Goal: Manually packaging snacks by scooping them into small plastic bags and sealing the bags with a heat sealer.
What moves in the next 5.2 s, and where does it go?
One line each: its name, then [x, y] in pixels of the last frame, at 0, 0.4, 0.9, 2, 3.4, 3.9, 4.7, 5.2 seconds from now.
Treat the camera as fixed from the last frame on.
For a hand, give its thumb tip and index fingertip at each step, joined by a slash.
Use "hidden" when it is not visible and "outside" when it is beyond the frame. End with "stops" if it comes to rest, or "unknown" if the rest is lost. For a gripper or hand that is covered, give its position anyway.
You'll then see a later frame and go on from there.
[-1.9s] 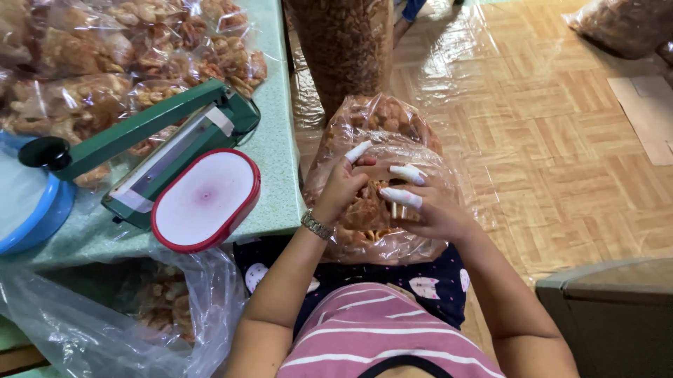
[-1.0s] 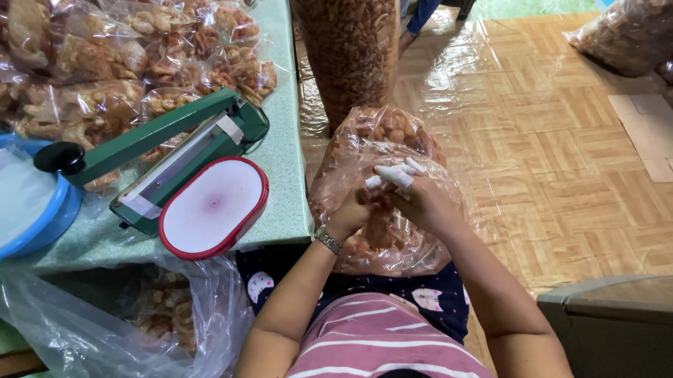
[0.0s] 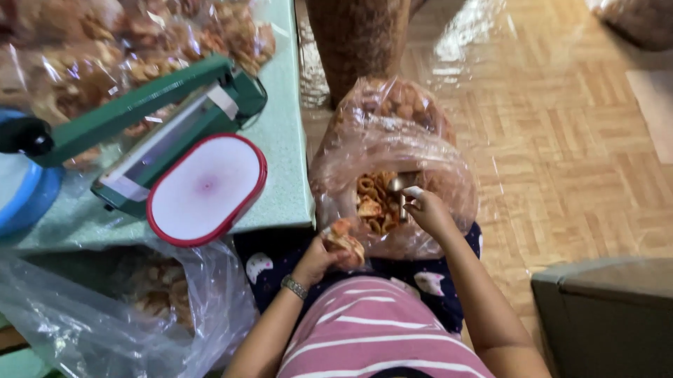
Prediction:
small clear bag of snacks: [343, 243] [342, 243] [347, 233] [377, 226] [377, 223] [316, 195] [161, 212] [147, 210]
metal scoop: [401, 191] [410, 189] [416, 200] stops
left hand: [353, 259]/[344, 233] [349, 264]/[341, 229] [352, 255]/[343, 220] [372, 262]/[370, 218] [374, 258]/[366, 206] [327, 227]/[290, 177] [138, 188]/[105, 167] [120, 185]/[81, 168]
right hand: [405, 210]/[404, 195] [406, 221]/[407, 216] [385, 186]/[384, 184] [425, 202]/[419, 175] [401, 214]/[414, 166] [339, 212]/[323, 209] [151, 188]/[138, 169] [160, 175]/[152, 162]

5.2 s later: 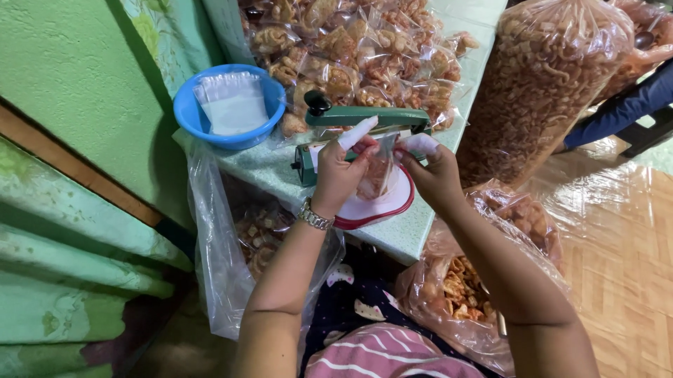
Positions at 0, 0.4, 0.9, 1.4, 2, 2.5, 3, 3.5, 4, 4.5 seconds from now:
small clear bag of snacks: [376, 171] [336, 164] [326, 167] [373, 171] [363, 178] [354, 176] [350, 181] [357, 173] [361, 162] [360, 165]
green heat sealer: [355, 136] [355, 136] [355, 136] [356, 143] [362, 149] [360, 149] [358, 150] [362, 141] [367, 137] [367, 137]
left hand: [381, 148]/[375, 128] [286, 140]/[282, 142] [277, 148]/[266, 127] [327, 129]/[331, 118] [323, 129]/[327, 121] [344, 92]/[325, 120] [339, 86]/[322, 116] [333, 86]/[317, 119] [346, 70]/[329, 82] [391, 168]/[362, 160]
right hand: [392, 155]/[395, 145] [335, 125]/[335, 118] [306, 109]/[312, 99] [356, 104]/[361, 108] [344, 127]/[362, 110] [342, 116]/[359, 118] [342, 117]/[354, 123] [345, 112]/[365, 116] [434, 212]/[427, 209] [530, 339]/[522, 338]

